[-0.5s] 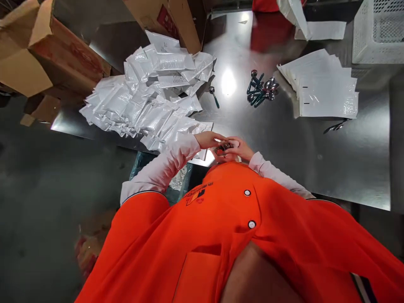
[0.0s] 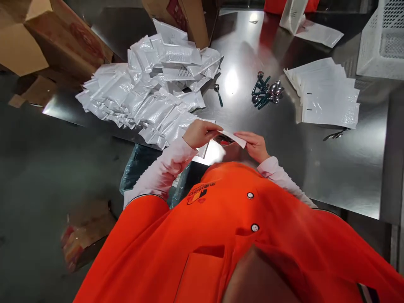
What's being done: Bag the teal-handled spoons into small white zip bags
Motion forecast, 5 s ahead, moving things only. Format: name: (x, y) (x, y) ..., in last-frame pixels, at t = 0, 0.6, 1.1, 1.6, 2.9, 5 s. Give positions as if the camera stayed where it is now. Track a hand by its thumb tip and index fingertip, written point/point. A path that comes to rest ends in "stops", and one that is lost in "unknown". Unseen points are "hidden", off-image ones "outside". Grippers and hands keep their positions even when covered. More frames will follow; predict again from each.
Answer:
white padded bag: (231, 146) (233, 144) (233, 146) (237, 141) hidden (190, 123)
left hand: (218, 133)/(221, 133) (236, 128)/(238, 127) (240, 123)/(238, 126) (226, 123)/(222, 123) unknown
right hand: (236, 139)/(232, 140) (235, 126)/(236, 127) (232, 133)/(234, 136) (243, 130)/(245, 134) (280, 109)/(255, 113) (263, 86)/(263, 86)

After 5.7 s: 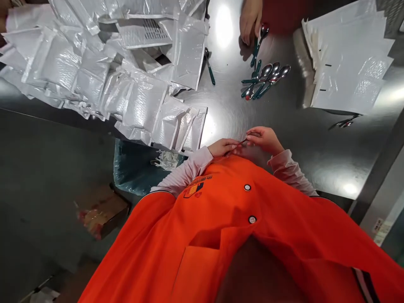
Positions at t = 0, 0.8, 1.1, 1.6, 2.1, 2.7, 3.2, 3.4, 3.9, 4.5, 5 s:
teal-handled spoon: (241, 142) (242, 147) (241, 147) (241, 138) (241, 143) (239, 144) (236, 143) (232, 146) (237, 144) (235, 147) (235, 143)
left hand: (240, 147)/(242, 148) (240, 151)/(241, 153) (242, 151)/(241, 153) (231, 146)/(234, 142) (236, 146)/(236, 151) (236, 150)/(237, 153) (235, 145)/(235, 147) (232, 144)/(236, 148) (228, 148)/(231, 148) (235, 150)/(233, 153) (236, 146)/(234, 150)
right hand: (245, 137)/(245, 135) (250, 139)/(247, 139) (250, 140)/(247, 141) (252, 141)/(253, 118) (250, 123)/(249, 130) (241, 120)/(250, 131) (257, 117)/(246, 118) (243, 134)/(242, 130) (243, 132)/(244, 137) (252, 119)/(240, 136) (239, 137)/(240, 137)

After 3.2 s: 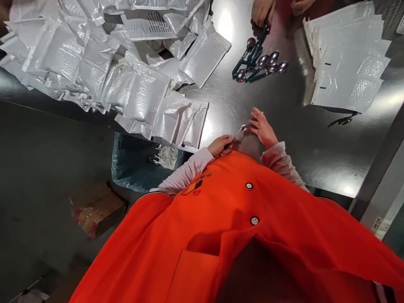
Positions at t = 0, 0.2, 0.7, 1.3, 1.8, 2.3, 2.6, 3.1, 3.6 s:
teal-handled spoon: (236, 137) (233, 140) (237, 138) (235, 141) (235, 137) (232, 123) (223, 121) (239, 120) (242, 120)
left hand: (235, 139)/(235, 141) (233, 138)/(236, 142) (229, 143)/(231, 143) (235, 144)/(233, 147) (236, 141)/(234, 144) (220, 114)/(227, 114) (226, 113)/(229, 117) (223, 119)/(221, 118) (227, 127)/(228, 126)
right hand: (258, 111)/(247, 113) (244, 128)/(243, 125) (243, 126)/(244, 131) (253, 113)/(241, 131) (240, 130)/(241, 132) (243, 124)/(247, 123) (234, 133)/(241, 131) (253, 116)/(254, 115) (255, 114)/(256, 113)

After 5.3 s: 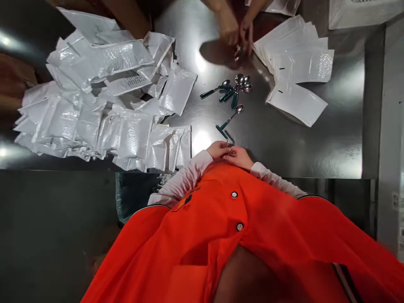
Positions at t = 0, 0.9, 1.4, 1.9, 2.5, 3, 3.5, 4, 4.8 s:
teal-handled spoon: (225, 136) (223, 169) (220, 169) (216, 169) (215, 165) (216, 161) (211, 165) (216, 165) (191, 127)
right hand: (221, 158)/(225, 157) (227, 168)/(226, 169) (226, 167)/(223, 165) (222, 169)/(220, 165) (222, 163)/(220, 161) (222, 161)/(221, 160) (222, 157)/(222, 158) (221, 161)/(223, 161) (209, 130)/(215, 131)

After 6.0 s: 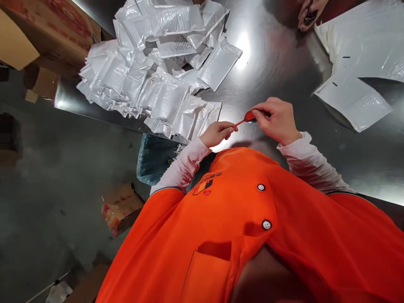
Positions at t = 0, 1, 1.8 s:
teal-handled spoon: (239, 124) (233, 119) (274, 65)
left hand: (234, 129)/(238, 133) (221, 128)/(228, 124) unknown
right hand: (254, 111)/(247, 116) (276, 91)/(264, 107) (262, 139)/(263, 142)

